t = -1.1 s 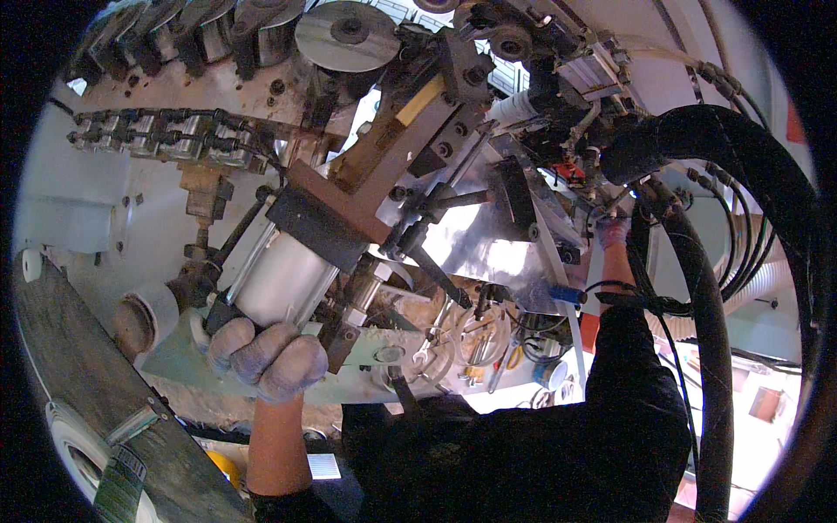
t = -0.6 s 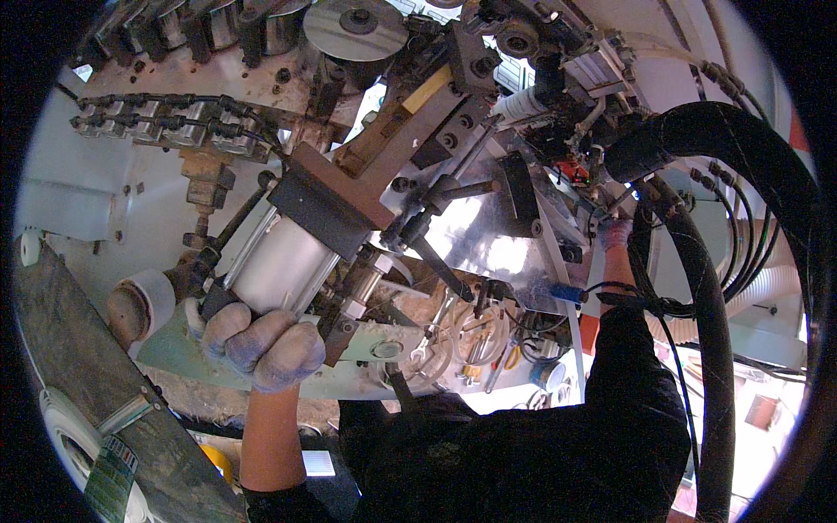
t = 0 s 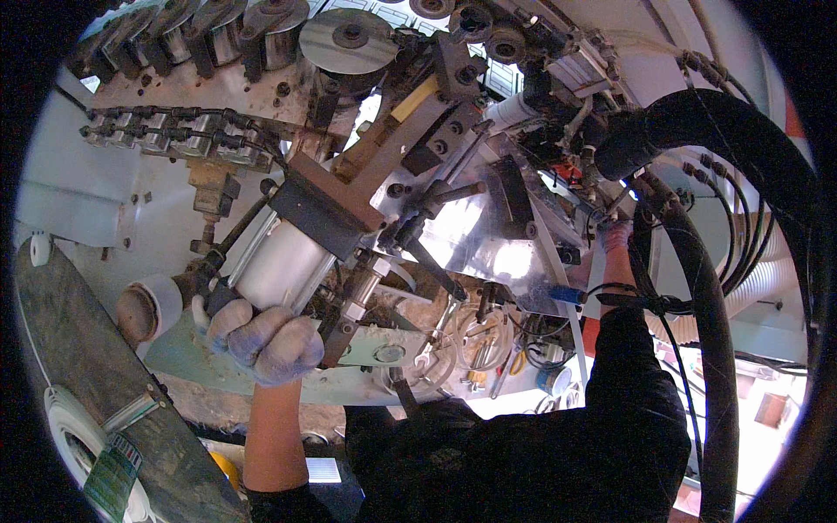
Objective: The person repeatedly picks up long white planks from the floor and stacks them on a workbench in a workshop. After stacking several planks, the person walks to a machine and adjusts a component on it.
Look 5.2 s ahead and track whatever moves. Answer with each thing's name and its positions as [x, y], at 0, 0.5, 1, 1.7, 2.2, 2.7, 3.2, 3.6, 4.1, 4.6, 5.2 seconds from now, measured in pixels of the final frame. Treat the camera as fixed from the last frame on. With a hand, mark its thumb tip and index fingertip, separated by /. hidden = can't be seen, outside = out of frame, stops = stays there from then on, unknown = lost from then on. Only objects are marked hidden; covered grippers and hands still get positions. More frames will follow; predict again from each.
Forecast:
flat steel wrench: [616, 203] [611, 200] [602, 195] [619, 207] [607, 291] [514, 393] [509, 374] stops
left hand: [307, 330]/[297, 333] [310, 326]/[299, 324] [299, 309]/[295, 314] [296, 283]/[299, 299] [297, 260]/[294, 270] [305, 289]/[276, 271] [331, 412]/[320, 403] [347, 417]/[336, 412] [338, 379]/[331, 374] [398, 381]/[396, 370] [463, 460]/[463, 449]
right hand: [619, 209]/[615, 200] [610, 207]/[609, 202] [617, 203]/[612, 194] [637, 225]/[618, 216] [612, 339]/[610, 321] [542, 417]/[547, 399] [462, 434]/[462, 424] [451, 434]/[450, 430] [417, 439]/[417, 435] [437, 465]/[433, 461] [445, 464]/[445, 460]

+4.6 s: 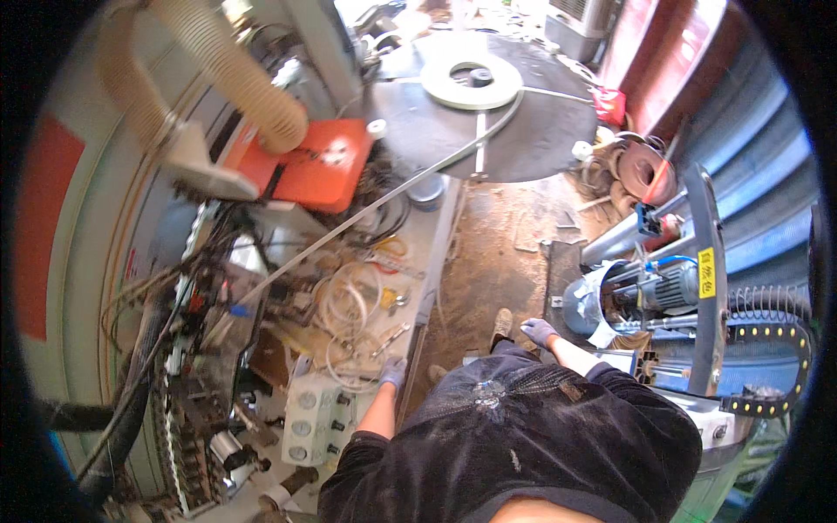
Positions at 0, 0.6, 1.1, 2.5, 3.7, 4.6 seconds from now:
left hand: [404, 360]/[400, 357] [501, 311]/[495, 303] [445, 343]/[439, 339] [493, 257]/[489, 264] [582, 140]/[585, 153] [540, 35]/[537, 41]
right hand: [521, 328]/[522, 326] [559, 294]/[557, 290] [524, 296]/[524, 293] [603, 193]/[602, 198] [635, 214]/[633, 219] [588, 104]/[587, 109]

